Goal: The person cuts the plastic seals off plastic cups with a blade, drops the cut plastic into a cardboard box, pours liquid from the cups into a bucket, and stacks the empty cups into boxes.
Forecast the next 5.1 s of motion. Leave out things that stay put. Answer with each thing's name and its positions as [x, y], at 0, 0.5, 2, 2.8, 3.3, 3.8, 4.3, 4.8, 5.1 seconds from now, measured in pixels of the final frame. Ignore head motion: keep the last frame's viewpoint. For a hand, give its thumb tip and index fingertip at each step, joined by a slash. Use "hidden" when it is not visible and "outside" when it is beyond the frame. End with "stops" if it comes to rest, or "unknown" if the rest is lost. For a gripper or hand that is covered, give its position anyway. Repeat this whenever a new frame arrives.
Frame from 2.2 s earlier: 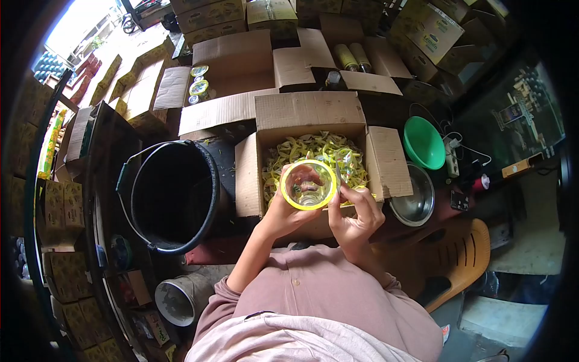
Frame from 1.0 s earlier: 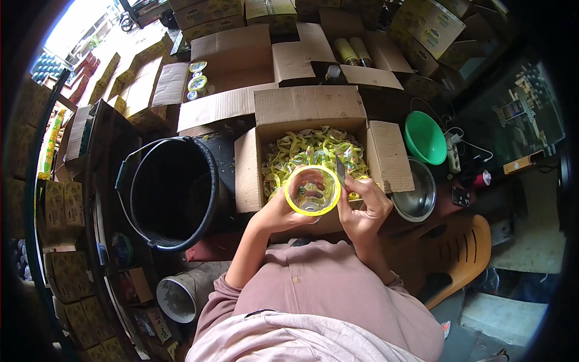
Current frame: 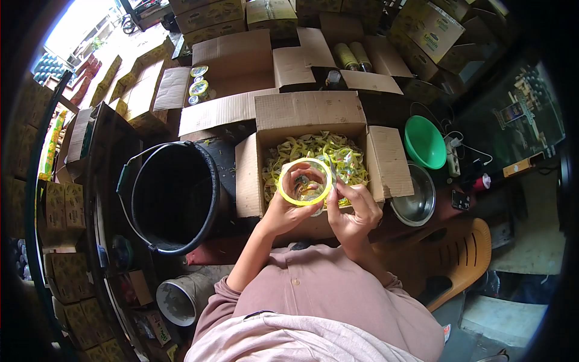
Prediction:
open clear plastic cup with yellow rim: [306, 185] [309, 191] [306, 187] [310, 192] [308, 191] [305, 192] [296, 191] [326, 211] [337, 216]
flat metal blade: [333, 176] [335, 171] [332, 177] [343, 173] [336, 184] [344, 173] [356, 170] [380, 193] [381, 195]
left hand: [323, 204]/[309, 164] [319, 214]/[312, 172] [323, 206]/[310, 166] [324, 216]/[316, 173] [320, 216]/[313, 173] [317, 216]/[314, 178] [311, 206]/[300, 170] [321, 222]/[325, 180] [333, 220]/[333, 186]
right hand: [334, 189]/[336, 176] [336, 184]/[338, 171] [334, 192]/[336, 179] [342, 189]/[346, 176] [335, 193]/[338, 181] [341, 189]/[348, 174] [360, 182]/[364, 166] [378, 199]/[389, 182] [387, 197]/[393, 185]

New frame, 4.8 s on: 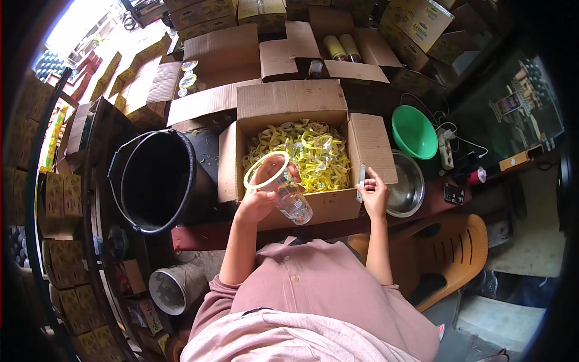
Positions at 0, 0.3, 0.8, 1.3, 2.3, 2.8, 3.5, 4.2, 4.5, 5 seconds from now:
open clear plastic cup with yellow rim: [281, 188] [295, 194] [273, 182] [200, 163] [214, 97] [313, 63] [320, 73] [312, 61] [313, 23] [259, 91]
short stack of nested empty cups: [315, 70] [315, 70] [315, 70] [315, 70] [315, 70] [315, 70] [311, 81] [303, 67] [293, 29] [250, 115]
left hand: [273, 197]/[283, 158] [288, 197]/[293, 164] [262, 168]/[267, 158] [182, 167]/[206, 154] [144, 208]/[133, 204] [143, 207]/[135, 204] [145, 202]/[138, 204] [144, 210]/[139, 208] [157, 192]/[140, 188] [256, 136]/[246, 119]
right hand: [357, 186]/[368, 169] [364, 184]/[371, 170] [313, 172]/[330, 142] [219, 173]/[227, 153] [225, 90]/[238, 80] [310, 54]/[317, 49] [309, 82]/[318, 75] [305, 65]/[313, 55] [305, 25]/[320, 12] [254, 83]/[262, 79]

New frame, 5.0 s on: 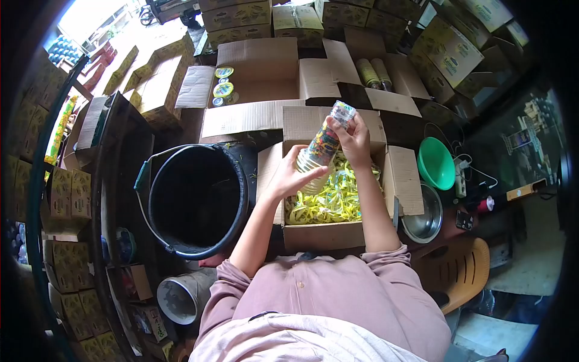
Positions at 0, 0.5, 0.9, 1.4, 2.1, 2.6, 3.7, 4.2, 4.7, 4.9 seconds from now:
open clear plastic cup with yellow rim: [334, 127] [325, 126] [355, 87] [367, 102] [316, 123] [373, 80] [351, 87] hidden hidden hidden
short stack of nested empty cups: [322, 149] [317, 151] [316, 154] [305, 153] [309, 142] [358, 96] stops
left hand: [324, 170]/[308, 148] [321, 168]/[307, 156] [317, 176]/[305, 162] [311, 177]/[294, 156] [316, 171]/[292, 144] [288, 158]/[249, 128] [176, 226]/[162, 221] [174, 227]/[160, 223] [173, 228]/[158, 226] [173, 231]/[156, 232]
right hand: [332, 118]/[336, 114] [320, 104]/[323, 109] [360, 59]/[359, 62] [384, 78]/[385, 72] [311, 117]/[313, 113] [372, 74]/[376, 70] [350, 92]/[355, 88] [341, 154]/[343, 145] [275, 119]/[265, 107] [233, 100]/[233, 82]

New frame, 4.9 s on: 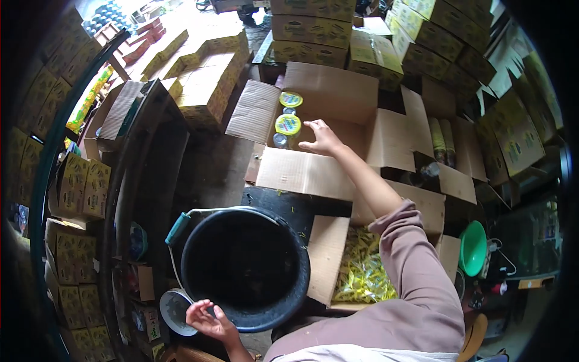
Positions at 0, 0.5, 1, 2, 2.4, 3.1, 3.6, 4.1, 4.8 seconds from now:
flat metal blade: [435, 320] [435, 320] [435, 320] [428, 294] [418, 279] [453, 288] [444, 282] [444, 283] [453, 289]
plastic cup with yellow lemon seal: [288, 126] [297, 125] [348, 279] [237, 291] [229, 287] [222, 289] [228, 297] [228, 292] [233, 297]
left hand: [215, 308]/[195, 306] [215, 309]/[196, 305] [283, 322]/[256, 324] [256, 298]/[234, 287] [248, 294]/[222, 284] [243, 290]/[217, 285] [247, 293]/[225, 291] [245, 289]/[221, 288] [252, 296]/[227, 294]
right hand: [301, 146]/[304, 121] [287, 125]/[316, 104] [345, 309]/[375, 268] [427, 307]/[427, 305] [417, 296]/[425, 291] [450, 299]/[451, 298] [449, 291]/[449, 290] [448, 290]/[453, 286] [454, 296]/[457, 296]

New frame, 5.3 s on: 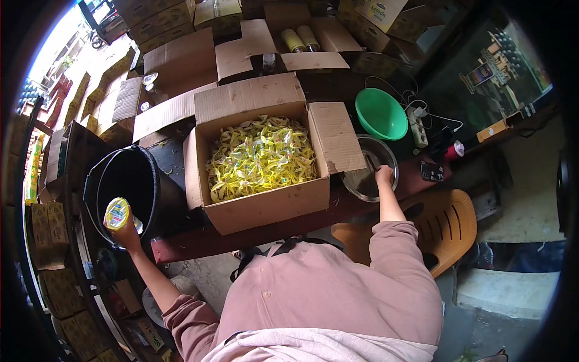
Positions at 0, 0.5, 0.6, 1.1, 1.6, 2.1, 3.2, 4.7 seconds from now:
flat metal blade: [371, 165] [383, 167] [380, 167] [147, 107] [98, 204] [102, 217] [103, 215] [95, 209]
plastic cup with yellow lemon seal: [120, 215] [120, 216] [120, 217] [110, 210] [107, 212] [108, 216] [111, 217] [108, 208]
left hand: [128, 207]/[112, 209] [128, 206]/[111, 209] [127, 208]/[111, 209] [123, 206]/[104, 201] [119, 209]/[99, 202] [119, 219]/[104, 204] [121, 221]/[107, 204] [119, 210]/[99, 202]
right hand: [380, 171]/[379, 171] [386, 173]/[387, 174] [388, 173]/[387, 175] [157, 129]/[157, 118] [112, 205]/[99, 201] [116, 209]/[99, 218] [117, 204]/[102, 217] [109, 215]/[98, 209]

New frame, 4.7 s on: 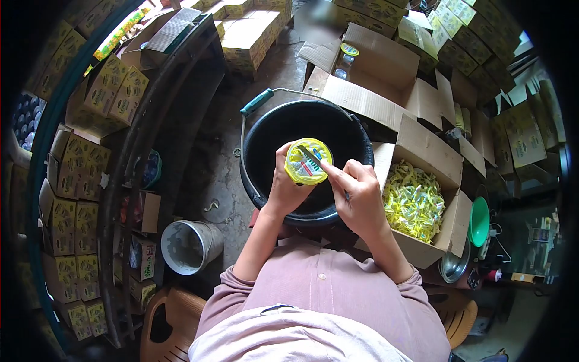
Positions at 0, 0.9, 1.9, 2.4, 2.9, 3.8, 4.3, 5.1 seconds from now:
flat metal blade: [311, 157] [318, 167] [360, 200] [387, 214] [399, 221] [407, 197] [409, 193] [398, 188]
plastic cup with yellow lemon seal: [308, 162] [313, 163] [306, 174] [289, 182] [283, 168] [287, 192] [290, 192] [290, 176]
left hand: [323, 176]/[299, 144] [323, 176]/[303, 145] [315, 181]/[312, 153] [305, 181]/[309, 165] [296, 167]/[294, 164] [287, 210]/[274, 192] [287, 211]/[279, 186] [290, 191]/[288, 162]
right hand: [335, 184]/[324, 164] [344, 190]/[331, 173] [377, 216]/[371, 203] [395, 229]/[396, 216] [406, 233]/[408, 222] [410, 215]/[414, 199] [410, 213]/[415, 197] [394, 197]/[395, 191]

